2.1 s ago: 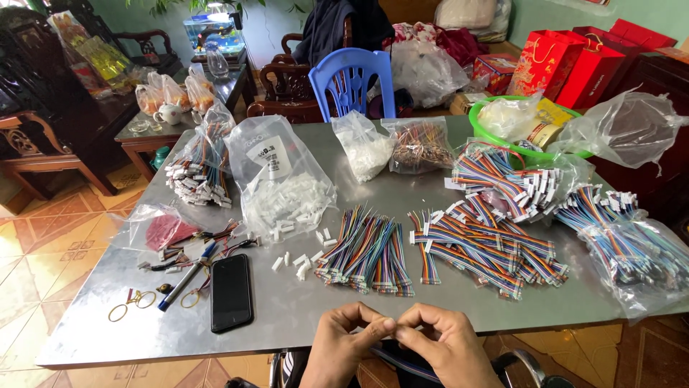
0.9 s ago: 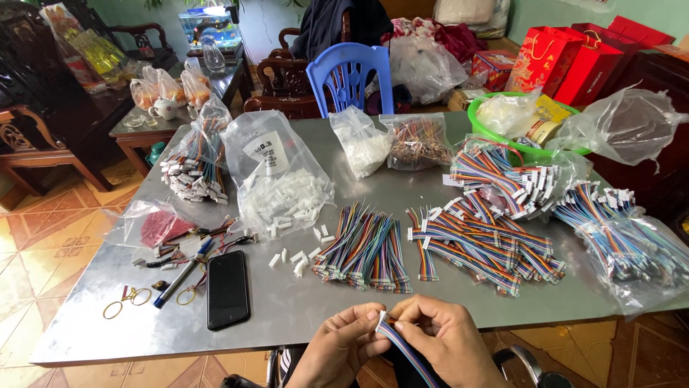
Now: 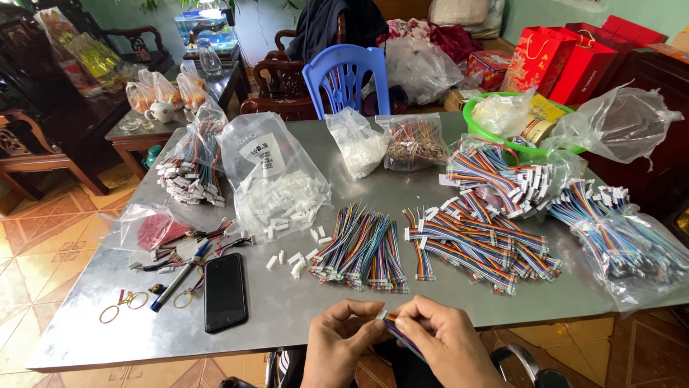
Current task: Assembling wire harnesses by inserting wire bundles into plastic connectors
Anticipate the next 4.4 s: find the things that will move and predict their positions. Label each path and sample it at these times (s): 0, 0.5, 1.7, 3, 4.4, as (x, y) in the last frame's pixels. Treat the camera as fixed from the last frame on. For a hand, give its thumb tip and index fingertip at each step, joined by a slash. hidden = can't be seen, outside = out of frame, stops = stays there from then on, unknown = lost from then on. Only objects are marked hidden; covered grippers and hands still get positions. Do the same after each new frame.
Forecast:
rainbow wire harness with white connector: (406, 342) (405, 337) (406, 339) (450, 243) hidden
left hand: (383, 324)/(379, 309) (382, 323)/(379, 307) (381, 321)/(379, 310) (344, 278)/(339, 278) (388, 319)/(365, 301)
right hand: (398, 319)/(396, 332) (397, 318)/(400, 333) (391, 322)/(392, 331) (448, 258)/(446, 238) (398, 314)/(397, 321)

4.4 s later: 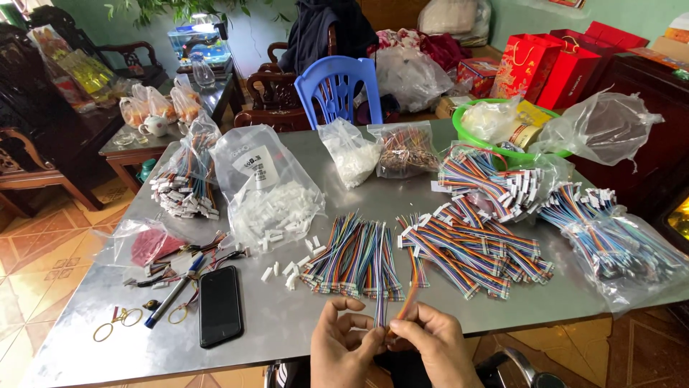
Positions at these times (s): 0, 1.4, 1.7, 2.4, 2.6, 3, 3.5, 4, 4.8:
multicolored ribbon wire bundle: (390, 310) (415, 339) (402, 353) (385, 346) (392, 340) (415, 338) (406, 329) (398, 331) (397, 334)
small white plastic connector: hidden hidden hidden hidden hidden (275, 269) (313, 287) (357, 308) (366, 316)
right hand: (392, 324)/(391, 330) (408, 310)/(409, 316) (382, 336)/(410, 351) (379, 330)/(387, 344) (379, 325)/(380, 336) (395, 322)/(401, 337) (389, 316)/(397, 330) (384, 325)/(383, 336) (382, 328)/(383, 341)

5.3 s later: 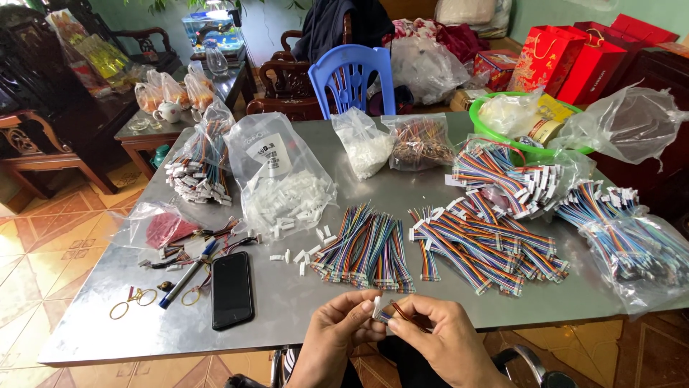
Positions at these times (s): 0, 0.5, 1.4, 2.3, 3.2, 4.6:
left hand: (373, 304)/(379, 296) (372, 307)/(380, 298) (373, 307)/(378, 297) (377, 316)/(380, 301) (377, 316)/(383, 303) (381, 313)/(382, 324)

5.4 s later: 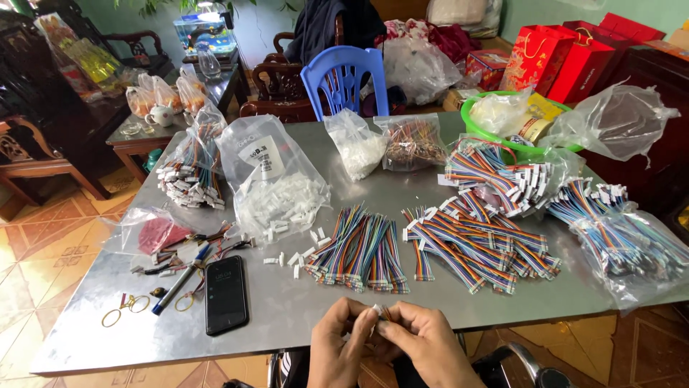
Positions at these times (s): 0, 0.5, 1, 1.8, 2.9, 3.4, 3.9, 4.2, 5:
multicolored ribbon wire bundle: (388, 334) (384, 294) (405, 323) (394, 346) (401, 350) (403, 348) (404, 348) stops
small white plastic connector: (379, 309) (375, 244) (399, 271) hidden (377, 319) (380, 319) (381, 317) stops
left hand: (371, 312)/(370, 326) (401, 343)/(395, 354) (414, 363)/(401, 364) (381, 313)/(385, 313) (371, 314)/(375, 311) (375, 314)/(381, 312) (374, 313)/(379, 310) (377, 315)/(381, 312) (385, 323)/(381, 313)
right hand: (377, 321)/(372, 330) (391, 336)/(392, 339) (408, 304)/(407, 311) (390, 325)/(395, 334) (391, 325)/(397, 333) (394, 322)/(402, 332) stops

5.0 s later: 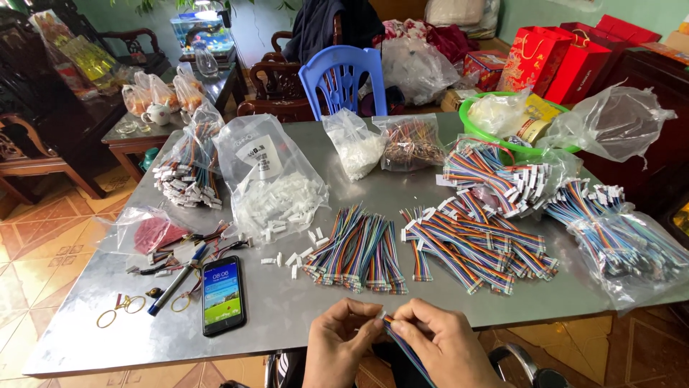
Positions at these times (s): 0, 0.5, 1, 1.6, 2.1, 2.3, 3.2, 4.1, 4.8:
multicolored ribbon wire bundle: (407, 349) (407, 352) (406, 344) (399, 341) (404, 347) (404, 349) (423, 260) hidden hidden
small white plastic connector: (383, 316) (383, 318) (382, 317) (379, 314) (381, 320) (378, 318) (403, 238) hidden hidden
multicolored ribbon wire bundle: hidden hidden hidden hidden hidden hidden hidden (332, 206) (380, 281)
left hand: (383, 323)/(379, 313) (382, 323)/(380, 315) (381, 324)/(378, 315) (378, 320)/(375, 314) (379, 324)/(376, 318) (374, 323)/(374, 316) (370, 286)/(351, 274) (344, 249)/(337, 245) (378, 320)/(365, 295)
right hand: (398, 322)/(400, 332) (396, 322)/(401, 336) (392, 319)/(400, 333) (388, 321)/(396, 334) (389, 322)/(394, 336) (387, 320)/(390, 334) (436, 284)/(428, 281) (394, 315)/(396, 284) (384, 315)/(387, 323)

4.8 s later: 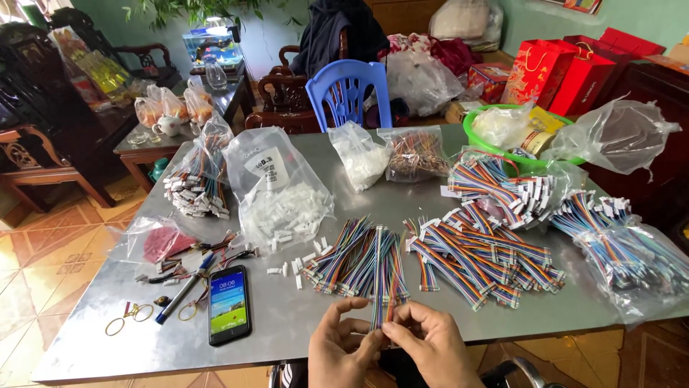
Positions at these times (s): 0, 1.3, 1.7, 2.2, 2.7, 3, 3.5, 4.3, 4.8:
multicolored ribbon wire bundle: (383, 291) (425, 337) (409, 360) (402, 356) (417, 341) (407, 341) (404, 325) (398, 328) (398, 328)
small white plastic connector: (298, 281) (298, 281) (298, 281) (298, 281) (298, 281) (315, 292) (347, 312) (367, 313) (368, 313)
right hand: (387, 325)/(391, 333) (414, 309)/(419, 311) (385, 345)/(389, 353) (381, 342)/(389, 352) (395, 320)/(397, 332) (386, 330)/(399, 343) (385, 318)/(400, 333) (381, 326)/(389, 338) (383, 326)/(391, 338)

